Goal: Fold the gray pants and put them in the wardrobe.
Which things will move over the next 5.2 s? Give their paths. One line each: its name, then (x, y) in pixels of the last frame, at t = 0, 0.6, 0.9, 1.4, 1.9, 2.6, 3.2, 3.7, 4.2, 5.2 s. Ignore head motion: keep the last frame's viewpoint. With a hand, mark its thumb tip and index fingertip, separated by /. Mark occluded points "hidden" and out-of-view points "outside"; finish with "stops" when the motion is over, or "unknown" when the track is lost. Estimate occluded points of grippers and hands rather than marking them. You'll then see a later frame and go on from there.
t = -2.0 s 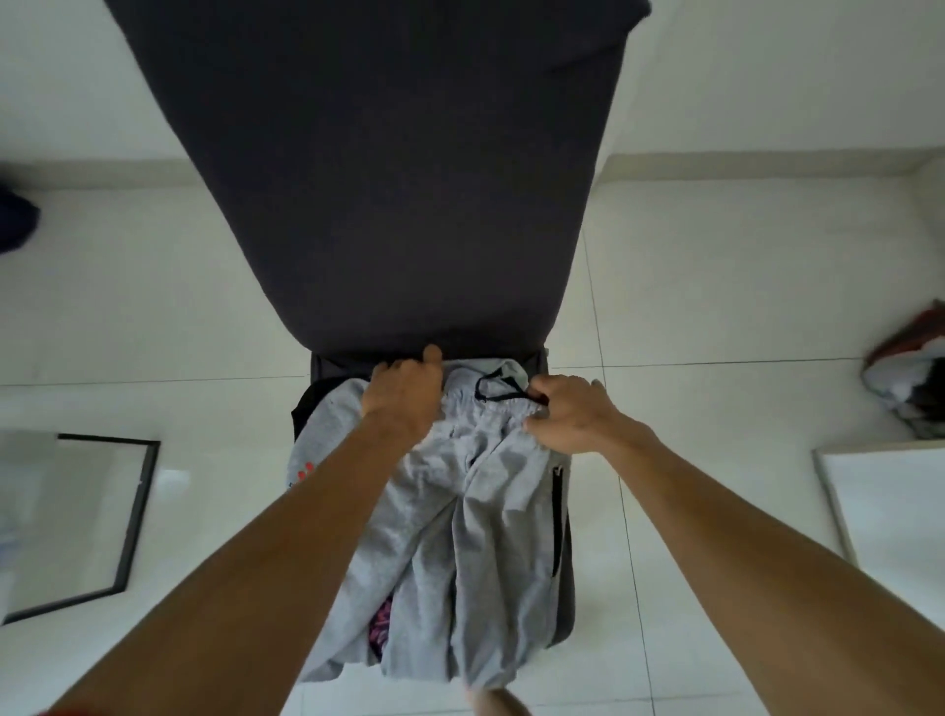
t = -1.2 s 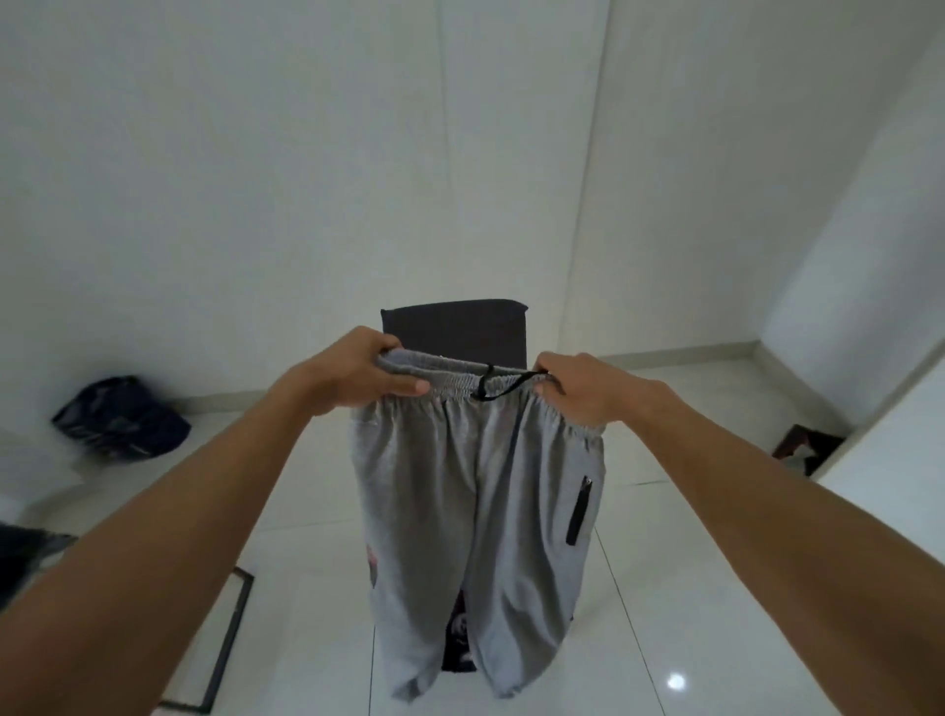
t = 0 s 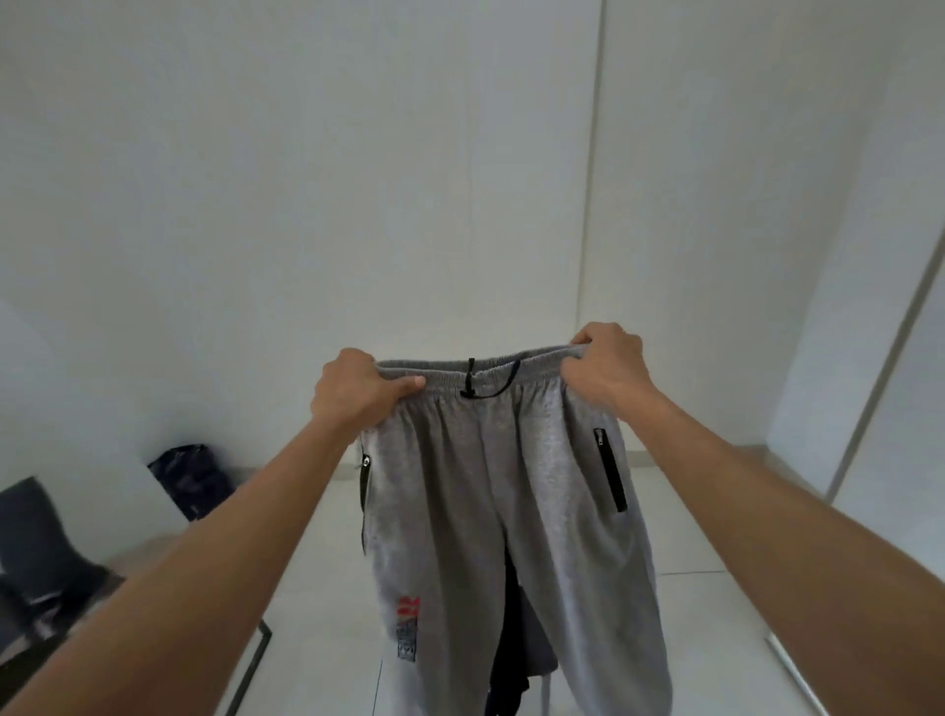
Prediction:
gray sweatpants: (505, 539) (412, 536) (382, 514) (373, 530) (410, 560) (450, 625) (470, 602) (472, 549) (479, 583) (482, 619)
left hand: (431, 377)/(383, 393) (415, 331)/(414, 334) (405, 332)/(395, 319) (342, 328)/(342, 322) (362, 362)/(350, 348) (395, 500)/(384, 497) (434, 528)/(426, 528) (449, 504)/(441, 503) (462, 512)/(446, 509) (448, 701)/(422, 698)
right hand: (577, 361)/(569, 351) (405, 322)/(435, 322) (429, 306)/(420, 304) (402, 355)/(423, 316) (410, 341)/(430, 320) (484, 486)/(486, 477) (497, 523)/(496, 522) (492, 497)/(491, 498) (494, 508)/(501, 506) (522, 694)/(543, 678)

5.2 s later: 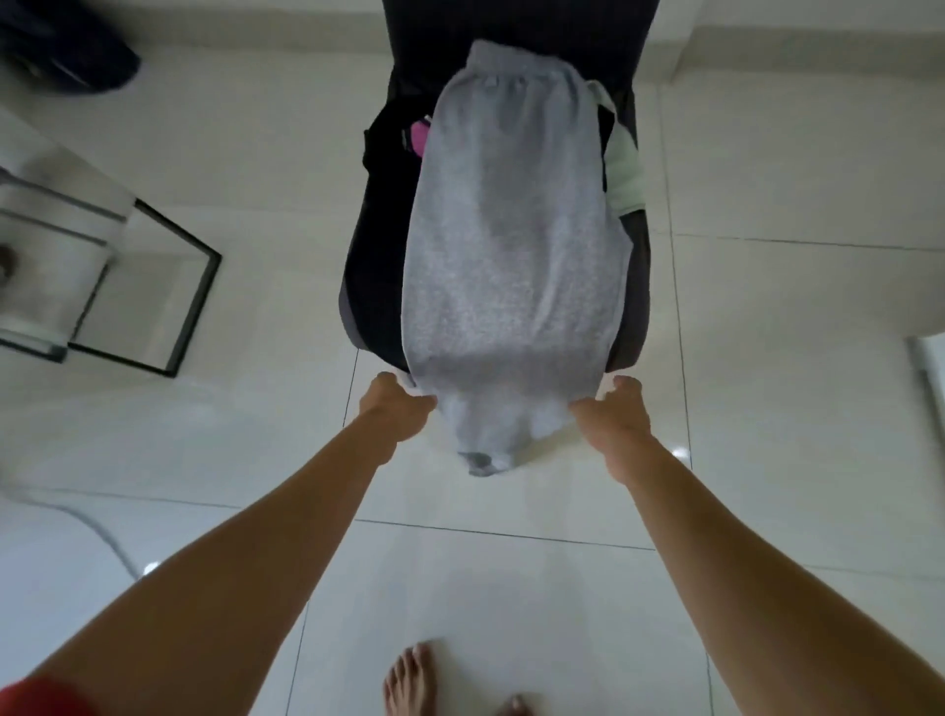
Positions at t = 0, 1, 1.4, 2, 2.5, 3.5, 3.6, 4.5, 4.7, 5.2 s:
gray sweatpants: (512, 273) (503, 350) (495, 419) (478, 605) outside hidden hidden (551, 83) (550, 90) (517, 166)
left hand: (433, 392)/(392, 377) (430, 517)/(428, 494) (380, 592)/(389, 562) outside outside unknown
right hand: (572, 400)/(611, 377) (536, 518)/(538, 497) (551, 636)/(559, 585) outside outside unknown

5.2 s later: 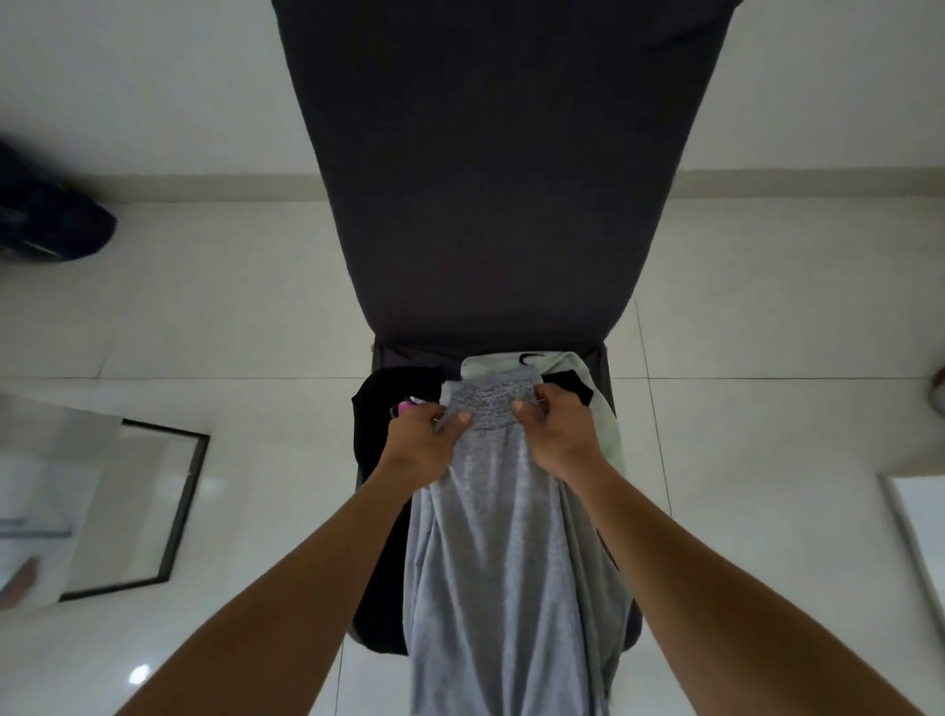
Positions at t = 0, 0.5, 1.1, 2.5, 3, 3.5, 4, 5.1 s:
gray sweatpants: (505, 561) (501, 533) (502, 571) (507, 566) (514, 597) (511, 588) (504, 444) (500, 432)
left hand: (465, 413)/(446, 441) (465, 387)/(437, 389) (443, 547)/(431, 562) (424, 697)/(412, 708) outside (405, 672)/(404, 651) (412, 357)/(408, 363) (466, 414)/(457, 375)
right hand: (517, 398)/(525, 402) (509, 383)/(526, 376) (550, 556)/(564, 558) (580, 692)/(606, 696) outside/(612, 711) (626, 708)/(620, 656) (575, 363)/(582, 362) (572, 426)/(589, 401)

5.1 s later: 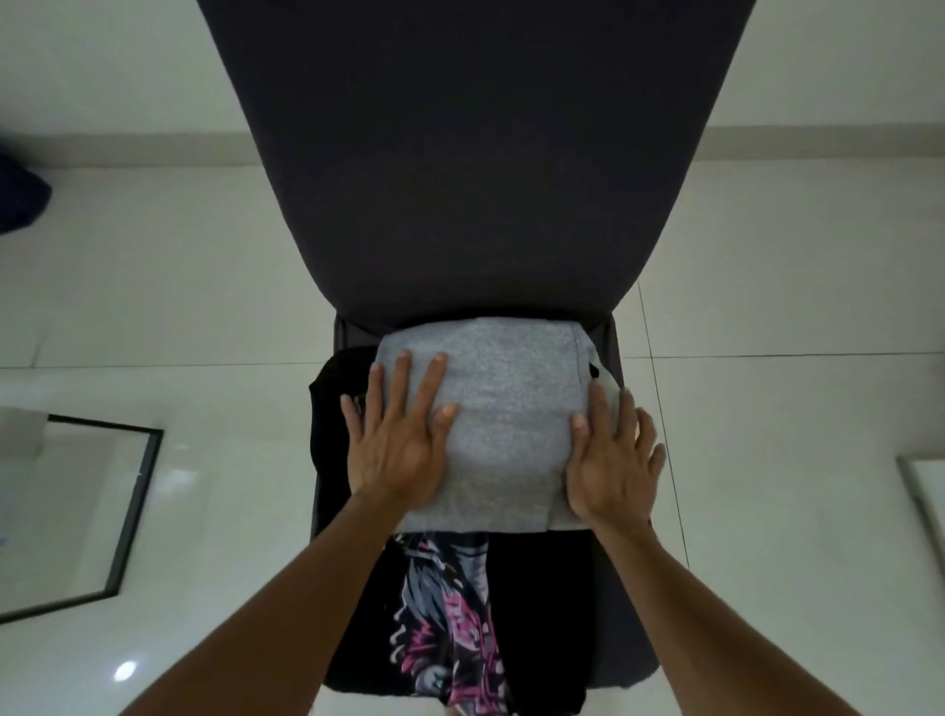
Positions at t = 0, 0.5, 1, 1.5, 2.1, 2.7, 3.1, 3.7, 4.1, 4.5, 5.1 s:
gray sweatpants: (490, 425) (487, 427) (486, 428) (489, 432) (486, 420) (479, 424) (924, 688) hidden hidden hidden hidden
left hand: (447, 403)/(434, 354) (363, 421)/(360, 460) (381, 398)/(372, 450) (395, 398)/(404, 462) (401, 389)/(412, 427) (392, 382)/(398, 399) (810, 563)/(723, 529) unknown
right hand: (580, 415)/(599, 384) (622, 432)/(628, 435) (598, 404)/(608, 433) (583, 398)/(599, 458) (565, 380)/(558, 425) (543, 398)/(560, 414) outside unknown

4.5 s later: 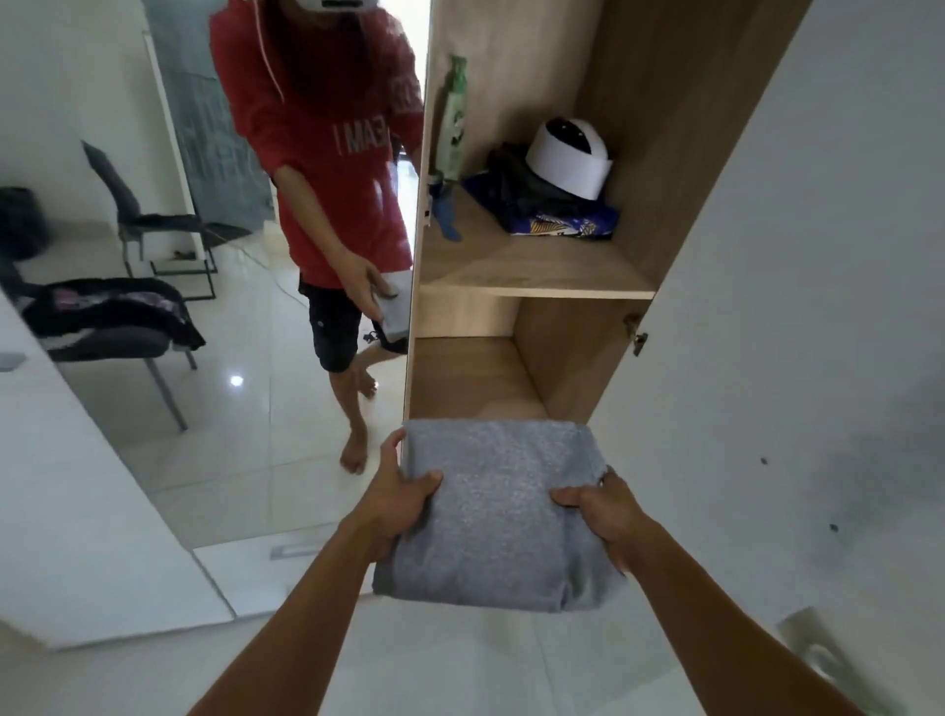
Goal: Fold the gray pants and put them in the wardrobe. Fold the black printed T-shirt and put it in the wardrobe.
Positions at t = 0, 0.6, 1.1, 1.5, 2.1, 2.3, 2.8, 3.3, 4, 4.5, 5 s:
gray sweatpants: (498, 514) (517, 413) (476, 379) (452, 362) (441, 350) (441, 349) (440, 351) (441, 346) (441, 346) hidden hidden
left hand: (446, 461)/(410, 425) (485, 389)/(470, 381) (444, 362)/(434, 352) (427, 351)/(415, 342) (418, 337)/(403, 325) (417, 338)/(404, 322) (424, 339)/(411, 333) (439, 348)/(427, 343) (433, 361)/(408, 365) outside unknown
right hand: (547, 497)/(571, 468) (547, 395)/(553, 361) (500, 367)/(498, 345) (474, 354)/(474, 335) (462, 343)/(465, 325) (460, 341)/(467, 323) (455, 344)/(458, 331) (466, 353)/(467, 339) (474, 356)/(470, 360) outside/(127, 692) unknown

